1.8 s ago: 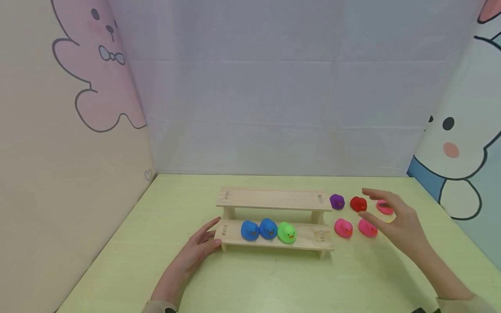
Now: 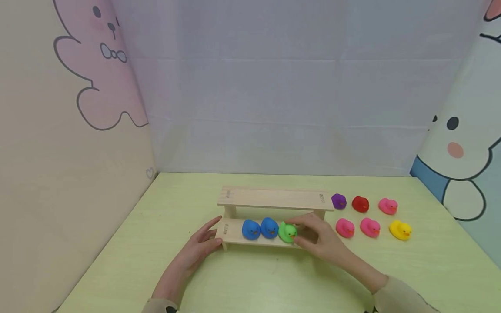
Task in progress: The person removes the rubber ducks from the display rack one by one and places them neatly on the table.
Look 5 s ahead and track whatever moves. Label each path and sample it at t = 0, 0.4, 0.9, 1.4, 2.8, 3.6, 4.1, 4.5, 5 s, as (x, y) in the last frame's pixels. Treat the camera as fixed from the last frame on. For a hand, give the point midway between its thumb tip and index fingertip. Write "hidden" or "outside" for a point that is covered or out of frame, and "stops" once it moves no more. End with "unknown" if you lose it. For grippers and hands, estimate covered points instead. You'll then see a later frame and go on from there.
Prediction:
green rubber duck: (287, 232) (289, 234) (292, 236) (298, 236) (337, 233) (351, 239) (352, 249) (353, 257) (355, 261)
right hand: (290, 231) (290, 232) (293, 233) (300, 234) (341, 234) (353, 240) (355, 249) (354, 256) (355, 260)

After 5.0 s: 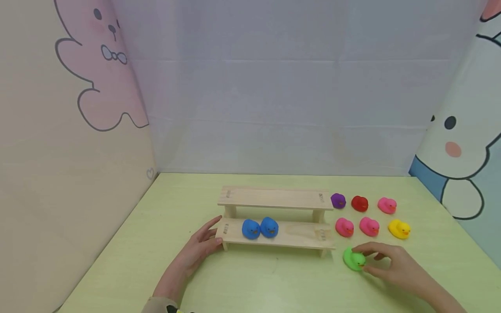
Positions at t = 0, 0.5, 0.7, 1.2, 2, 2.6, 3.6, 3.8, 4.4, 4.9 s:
right hand: (354, 259) (356, 260) (355, 261) (356, 260) (357, 258) (354, 252) (334, 237) (323, 234) (290, 228) (269, 225)

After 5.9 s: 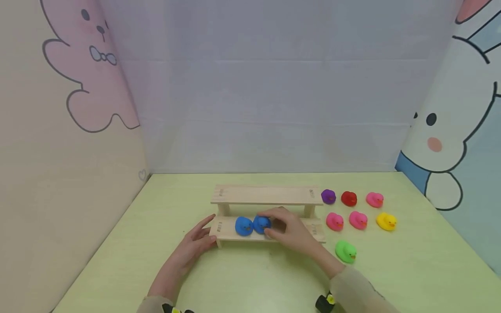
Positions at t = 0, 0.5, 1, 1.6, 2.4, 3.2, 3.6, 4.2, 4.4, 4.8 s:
blue rubber duck: (261, 224) (263, 225) (282, 227) (323, 230) (364, 229) (371, 249) stops
right hand: (260, 223) (262, 222) (282, 225) (325, 231) (366, 231) (371, 249) (370, 249) unknown

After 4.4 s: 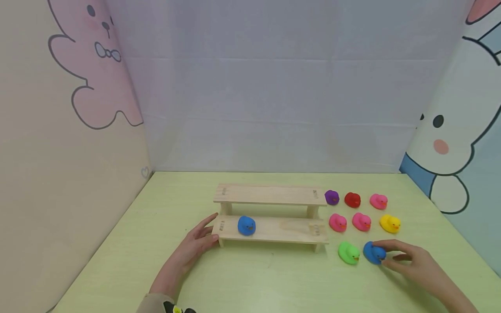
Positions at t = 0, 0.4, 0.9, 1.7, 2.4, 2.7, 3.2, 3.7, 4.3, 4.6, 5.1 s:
blue rubber duck: (247, 225) (247, 225) (247, 225) (247, 225) (247, 225) (247, 225) (247, 225) (246, 226) (246, 226) (247, 226) (259, 222)
right hand: (373, 252) (373, 252) (372, 242) (327, 222) (273, 218) (258, 220) (244, 225) (245, 225) (244, 224) (244, 225) (260, 224)

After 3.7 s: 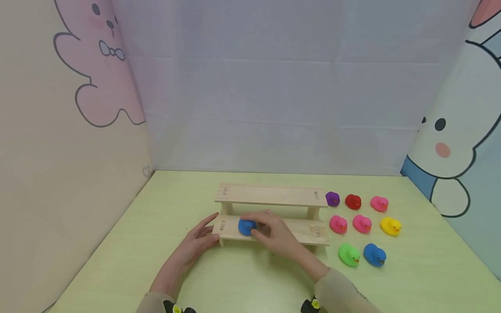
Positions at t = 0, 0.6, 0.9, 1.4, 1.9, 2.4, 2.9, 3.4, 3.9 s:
blue rubber duck: (247, 226) (247, 226) (248, 226) (260, 222) (299, 213) (347, 212) (392, 219) (405, 246) (405, 255)
right hand: (245, 225) (245, 224) (245, 225) (260, 224) (300, 216) (351, 216) (395, 222) (405, 245) (406, 255)

